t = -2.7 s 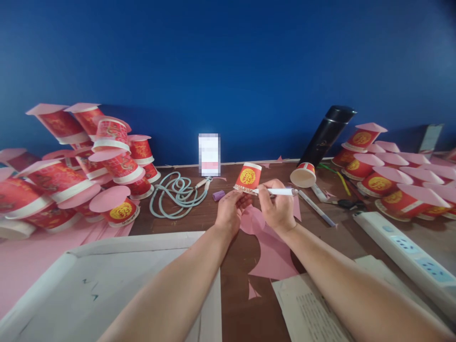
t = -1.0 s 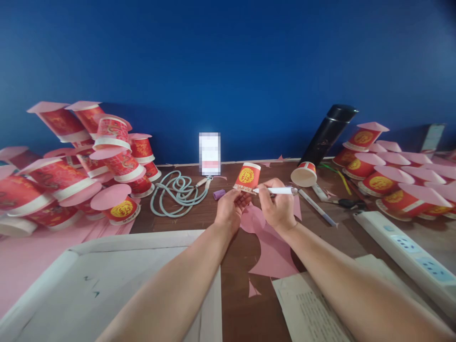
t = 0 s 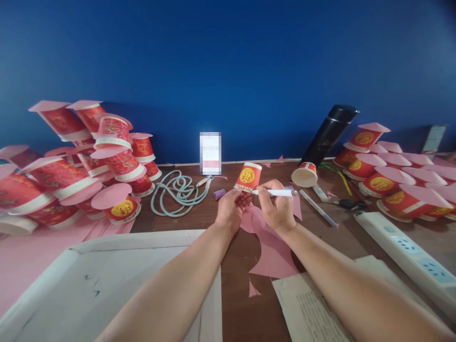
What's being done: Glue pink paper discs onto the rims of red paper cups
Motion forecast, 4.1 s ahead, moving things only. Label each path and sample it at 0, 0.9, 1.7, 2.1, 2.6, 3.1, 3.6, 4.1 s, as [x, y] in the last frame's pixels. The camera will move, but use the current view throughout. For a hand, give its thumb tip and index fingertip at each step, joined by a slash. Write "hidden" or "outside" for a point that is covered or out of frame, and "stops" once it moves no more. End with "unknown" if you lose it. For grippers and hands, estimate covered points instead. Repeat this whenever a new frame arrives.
red paper cup with gold emblem: [249, 177] [249, 177] [252, 174] [257, 178] [259, 180] [241, 170] [258, 175] [252, 182]
left hand: [241, 189]/[242, 189] [241, 188]/[242, 189] [250, 187]/[251, 187] [262, 195]/[266, 193] [252, 187]/[253, 185] [248, 186]/[249, 182] [262, 194]/[262, 191] [250, 184]/[256, 180]
right hand: [261, 187]/[261, 193] [261, 186]/[262, 191] [265, 178]/[264, 171] [263, 179]/[265, 172] [266, 178]/[264, 173] [258, 181]/[264, 172] [262, 177]/[265, 172] [257, 181]/[258, 175]

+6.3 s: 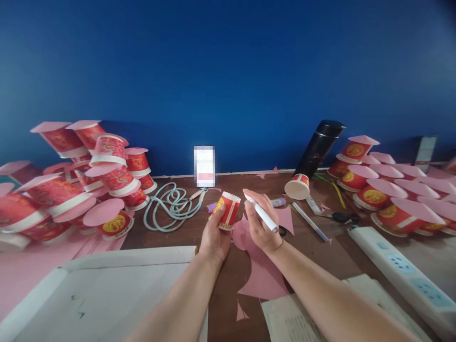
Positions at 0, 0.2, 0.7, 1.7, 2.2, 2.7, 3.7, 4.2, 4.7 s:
white marker pen: [263, 215] [261, 214] [256, 219] [252, 222] [252, 222] [260, 214] stops
right hand: [249, 206]/[246, 192] [245, 209]/[242, 198] [242, 214]/[240, 206] [238, 219]/[235, 214] [237, 218]/[234, 213] [243, 210]/[243, 206] [245, 208]/[245, 203] [246, 207]/[245, 203] [244, 209]/[243, 207]

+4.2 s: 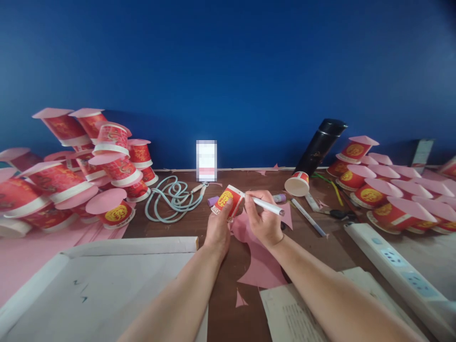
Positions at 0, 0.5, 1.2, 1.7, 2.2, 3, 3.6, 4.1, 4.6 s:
white marker pen: [264, 204] [262, 206] [258, 210] [253, 214] [254, 212] [253, 214] [254, 213] [254, 212] [256, 210]
right hand: [248, 199]/[247, 196] [246, 201]/[245, 200] [241, 206]/[240, 204] [237, 210]/[237, 210] [238, 209]/[237, 208] [236, 210]/[236, 211] [237, 209]/[237, 210] [238, 208]/[238, 209] [240, 206]/[239, 207]

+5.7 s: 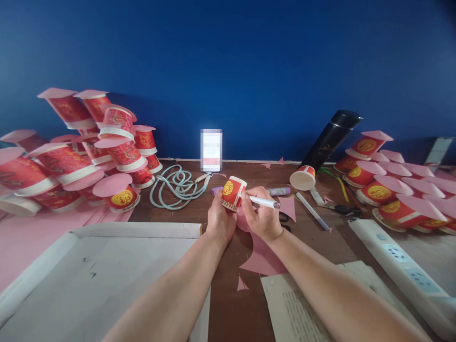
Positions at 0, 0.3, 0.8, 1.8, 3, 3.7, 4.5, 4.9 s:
left hand: [223, 190]/[227, 188] [222, 190]/[228, 187] [221, 189]/[228, 188] [234, 195]/[233, 192] stops

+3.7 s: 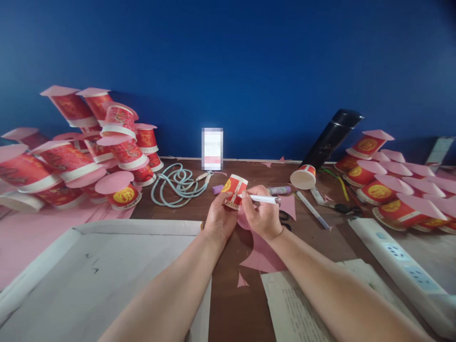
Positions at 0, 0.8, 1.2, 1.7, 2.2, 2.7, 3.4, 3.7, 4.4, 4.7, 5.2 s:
white marker pen: [261, 199] [263, 196] [266, 194] [266, 194] [267, 193] [267, 193] [264, 195] [265, 195] [268, 193] stops
left hand: [234, 192]/[234, 189] [234, 193]/[234, 189] [233, 192]/[233, 188] [238, 193]/[236, 189] [246, 201]/[242, 190] stops

